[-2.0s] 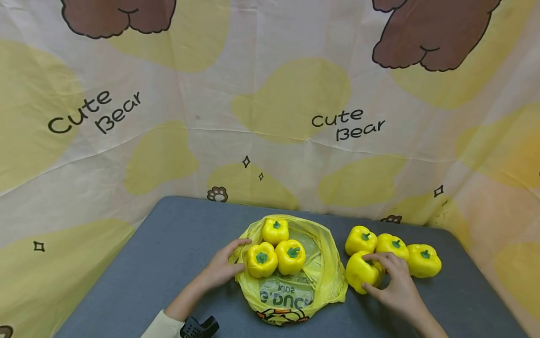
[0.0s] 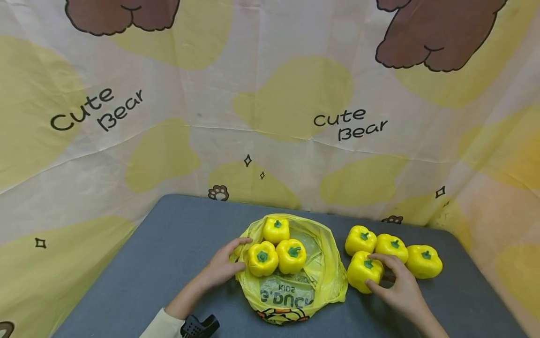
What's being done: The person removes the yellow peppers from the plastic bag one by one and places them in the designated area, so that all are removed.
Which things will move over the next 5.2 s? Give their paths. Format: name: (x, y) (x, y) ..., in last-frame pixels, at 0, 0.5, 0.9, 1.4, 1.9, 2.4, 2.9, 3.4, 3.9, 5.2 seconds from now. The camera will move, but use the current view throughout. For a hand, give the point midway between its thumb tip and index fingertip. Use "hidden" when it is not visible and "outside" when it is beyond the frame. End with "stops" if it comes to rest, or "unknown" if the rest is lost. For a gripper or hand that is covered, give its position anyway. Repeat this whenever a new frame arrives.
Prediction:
right hand: (363, 269) (364, 271) (363, 269) (363, 256) (341, 250) (313, 250) (296, 250) (287, 254) (285, 258) (291, 257)

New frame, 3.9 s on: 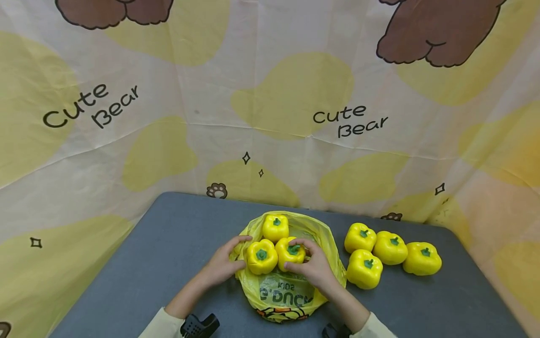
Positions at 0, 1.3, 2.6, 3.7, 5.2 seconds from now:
yellow bell pepper: (290, 254) (297, 254) (348, 248) (409, 268) (394, 276)
right hand: (284, 256) (291, 255) (344, 248) (407, 266) (393, 267)

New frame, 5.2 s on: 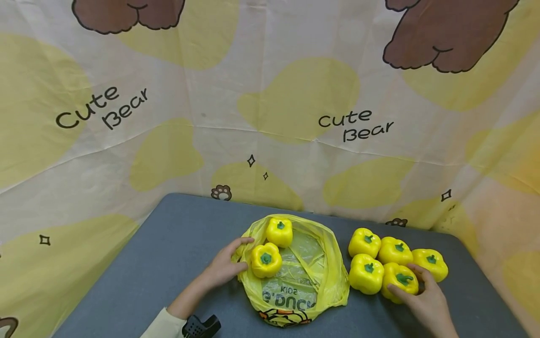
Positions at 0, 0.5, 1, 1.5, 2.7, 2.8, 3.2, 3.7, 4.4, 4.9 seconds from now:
right hand: (398, 274) (396, 275) (396, 275) (395, 271) (358, 257) (350, 256) (325, 253) (301, 251) (274, 258) (266, 258)

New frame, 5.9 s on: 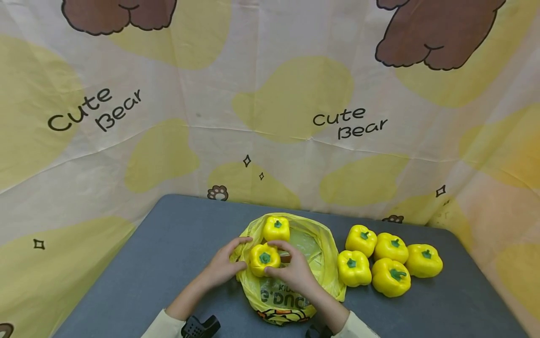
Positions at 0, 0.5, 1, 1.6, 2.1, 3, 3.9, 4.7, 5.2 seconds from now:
yellow bell pepper: (265, 259) (263, 260) (264, 261) (289, 259) (300, 258) (315, 255) (322, 250) (337, 245) (360, 246)
right hand: (262, 257) (260, 258) (261, 258) (285, 255) (298, 253) (313, 250) (322, 247) (337, 242) (361, 243)

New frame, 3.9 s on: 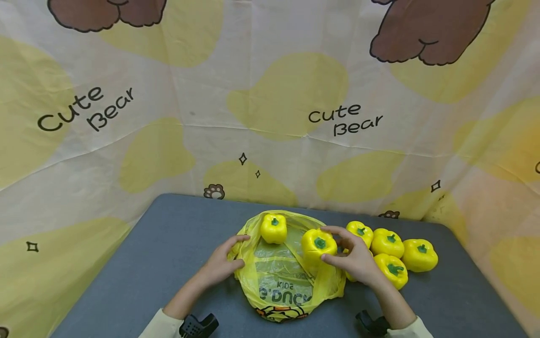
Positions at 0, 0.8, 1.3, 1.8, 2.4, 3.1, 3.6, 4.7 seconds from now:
yellow bell pepper: (319, 247) (333, 241) (355, 242) (392, 250) (427, 270) (432, 281) (427, 284) (421, 284)
right hand: (319, 243) (334, 238) (357, 239) (395, 247) (430, 264) (435, 272) (429, 277) (422, 278)

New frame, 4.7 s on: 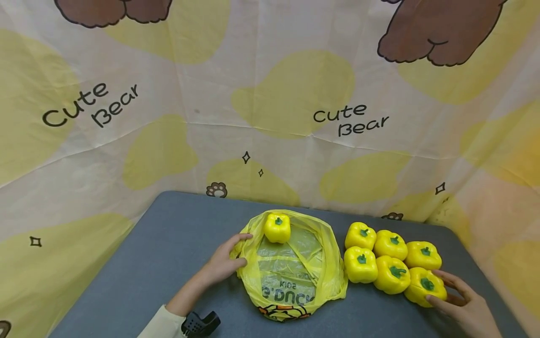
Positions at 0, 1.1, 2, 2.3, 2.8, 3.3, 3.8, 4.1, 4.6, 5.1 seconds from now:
right hand: (425, 280) (435, 270) (381, 243) (356, 234) (317, 226) (291, 226) (279, 225) stops

